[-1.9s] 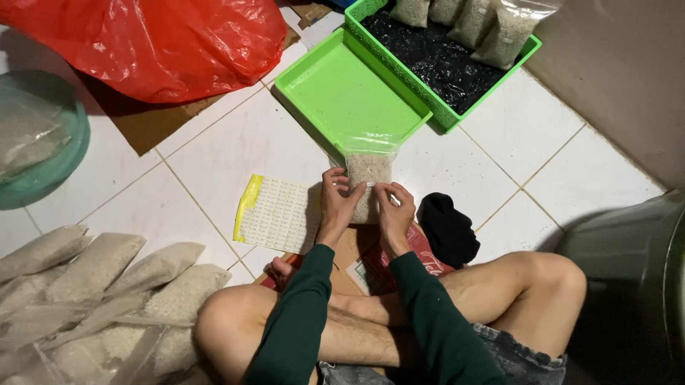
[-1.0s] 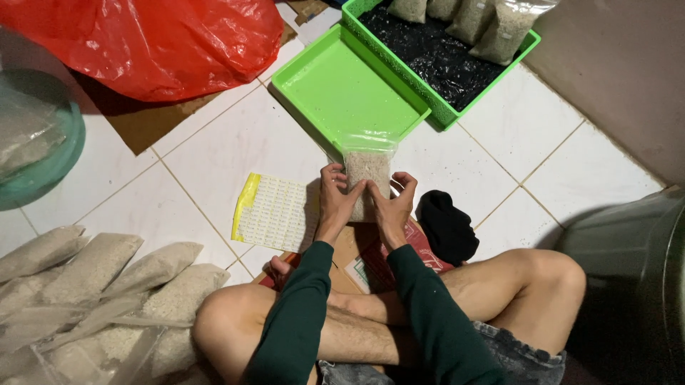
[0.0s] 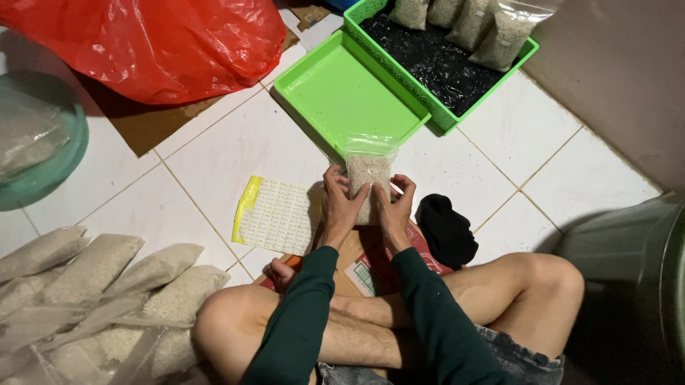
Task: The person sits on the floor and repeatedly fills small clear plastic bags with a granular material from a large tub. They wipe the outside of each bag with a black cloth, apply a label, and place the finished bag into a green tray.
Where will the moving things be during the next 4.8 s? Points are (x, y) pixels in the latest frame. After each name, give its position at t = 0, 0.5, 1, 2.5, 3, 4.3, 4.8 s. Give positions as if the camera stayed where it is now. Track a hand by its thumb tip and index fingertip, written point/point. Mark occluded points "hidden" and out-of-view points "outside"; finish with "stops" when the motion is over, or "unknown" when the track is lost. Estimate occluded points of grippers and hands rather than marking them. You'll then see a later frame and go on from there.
clear zip bag of rice: (369, 180) (369, 179) (369, 179) (386, 211) (446, 68) outside outside
left hand: (367, 186)/(337, 169) (361, 189)/(338, 170) (360, 188)/(339, 172) (379, 248)/(352, 207) (412, 225)/(413, 213) unknown
right hand: (375, 185)/(398, 177) (369, 184)/(402, 171) (373, 185)/(398, 170) (374, 229)/(386, 197) (420, 92)/(440, 79) (420, 14)/(442, 10) (418, 22)/(426, 7)

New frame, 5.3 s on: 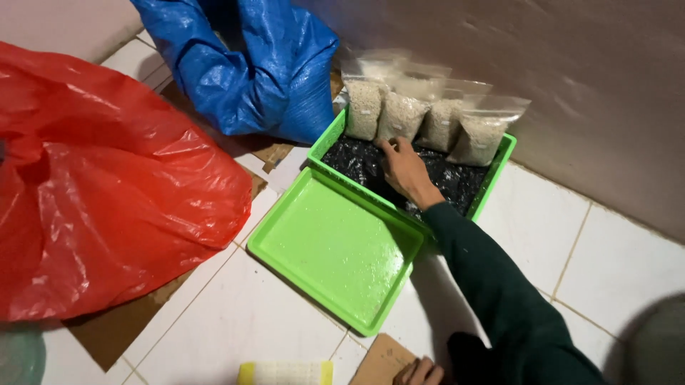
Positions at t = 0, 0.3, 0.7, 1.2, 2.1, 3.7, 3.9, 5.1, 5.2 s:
clear zip bag of rice: (404, 112) (399, 157) stops
clear zip bag of rice: hidden hidden hidden hidden hidden outside outside outside (385, 371)
left hand: (437, 367)/(436, 377) (443, 372)/(434, 367) (362, 373)/(357, 354) outside outside outside outside outside/(372, 368) outside/(351, 349)
right hand: (383, 160)/(379, 140) (401, 285)/(394, 275) outside outside outside outside outside (417, 356)/(423, 333) (411, 332)/(421, 297)

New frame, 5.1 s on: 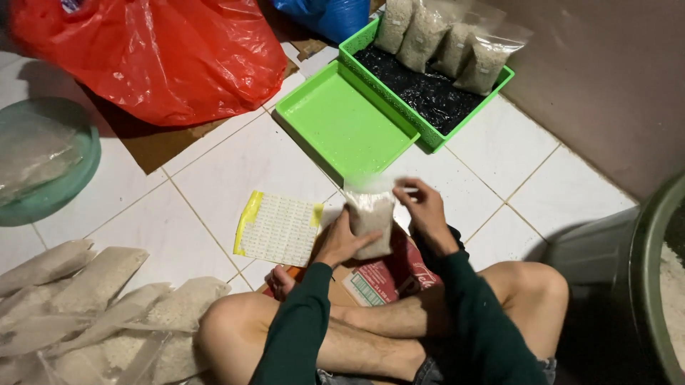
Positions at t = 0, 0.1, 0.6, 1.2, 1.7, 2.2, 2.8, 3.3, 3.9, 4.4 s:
clear zip bag of rice: (370, 219) (364, 206) stops
left hand: (379, 237)/(354, 208) (376, 219)/(341, 193) (371, 213)/(341, 188) (371, 216)/(342, 189) (370, 215)/(340, 189) (370, 215)/(340, 189) (370, 217)/(340, 190) (370, 217)/(341, 189) (369, 222)/(346, 191) (360, 227)/(346, 192)
right hand: (392, 189)/(400, 181) (392, 175)/(405, 157) (386, 172)/(385, 135) (389, 179)/(393, 147) (390, 180)/(401, 146) (387, 181)/(394, 150) (388, 180)/(391, 143) (390, 180)/(392, 138) (372, 181)/(374, 158) (364, 180)/(363, 150)

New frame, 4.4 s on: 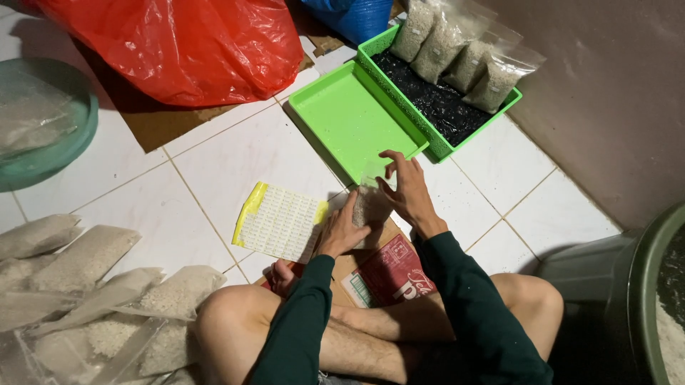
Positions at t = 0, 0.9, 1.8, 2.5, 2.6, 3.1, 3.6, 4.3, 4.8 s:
clear zip bag of rice: (371, 207) (373, 208) (370, 209) (369, 205) (369, 205) (371, 203) (375, 207) (378, 220) (384, 212)
left hand: (368, 228)/(355, 192) (373, 229)/(357, 192) (382, 223)/(355, 192) (380, 220)/(350, 189) (379, 220)/(349, 189) (378, 221)/(349, 187) (382, 222)/(352, 190) (372, 215)/(374, 200) (396, 252)/(379, 189)
right hand: (378, 181)/(380, 152) (381, 182)/(386, 155) (398, 193)/(401, 156) (403, 186)/(413, 157) (403, 187)/(417, 156) (405, 182)/(420, 163) (417, 184)/(418, 167) (409, 193)/(415, 164) (393, 202)/(391, 209)

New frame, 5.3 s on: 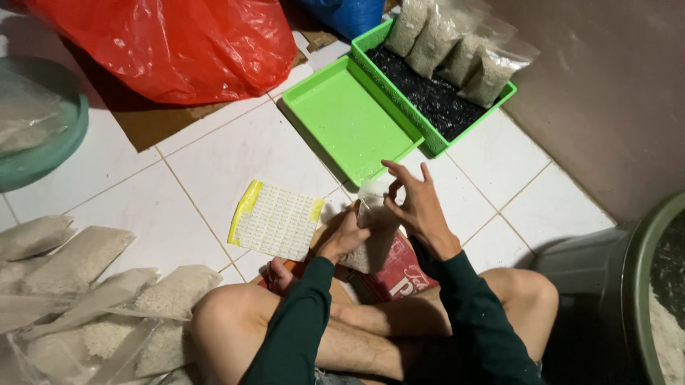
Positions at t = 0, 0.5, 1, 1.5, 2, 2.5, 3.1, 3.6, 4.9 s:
clear zip bag of rice: (374, 228) (371, 228) (374, 225) (370, 222) (371, 227) (363, 208) (358, 223) (352, 233) (348, 207)
black cloth: (425, 257) (425, 257) (425, 257) (425, 257) (491, 249) (434, 274) (434, 258) (393, 263) (401, 255)
left hand: (368, 235)/(375, 214) (373, 231)/(366, 205) (378, 230)/(356, 203) (388, 221)/(355, 195) (382, 237)/(361, 216) (348, 213)/(352, 203) (335, 210)/(350, 193) (337, 200)/(335, 197) (370, 213)/(331, 210)
right hand: (387, 197)/(384, 162) (388, 195)/(391, 158) (392, 193)/(400, 159) (424, 218)/(431, 197) (430, 227)/(427, 219) (365, 254)/(368, 238) (379, 227)/(377, 204) (387, 260)/(380, 239) (384, 247)/(374, 225)

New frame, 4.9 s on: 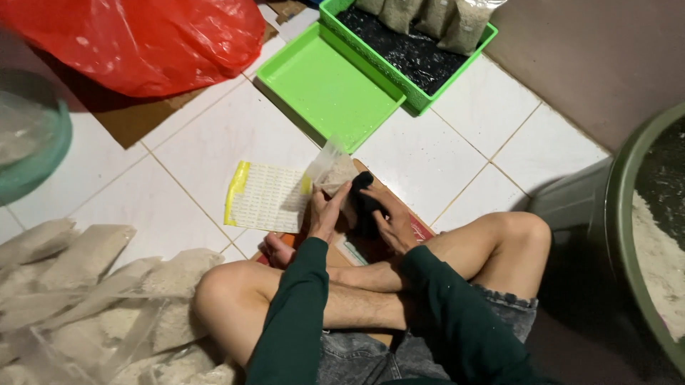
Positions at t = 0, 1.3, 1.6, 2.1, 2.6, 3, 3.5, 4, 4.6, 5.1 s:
clear zip bag of rice: (335, 178) (338, 183) (332, 179) (330, 172) (332, 174) (330, 174) (340, 169) (361, 192) (364, 194) (339, 188)
black cloth: (364, 203) (388, 174) (364, 181) (384, 215) (372, 221) (377, 222) (355, 191) (407, 189) (401, 211) (371, 210)
left hand: (356, 179)/(321, 183) (327, 160)/(311, 178) (309, 166)/(318, 161) (295, 167)/(306, 160) (300, 173)/(306, 165) (291, 165)/(305, 154) (353, 189)/(335, 181) (349, 163)/(335, 180) (356, 177)/(324, 159) (319, 175)/(321, 168)
right hand: (376, 211)/(363, 191) (400, 171)/(396, 151) (372, 193)/(359, 172) (394, 210)/(404, 195) (364, 229)/(376, 199) (380, 231)/(374, 200) (346, 207)/(342, 186) (404, 175)/(403, 172) (358, 226)/(381, 193) (367, 223)/(365, 190)

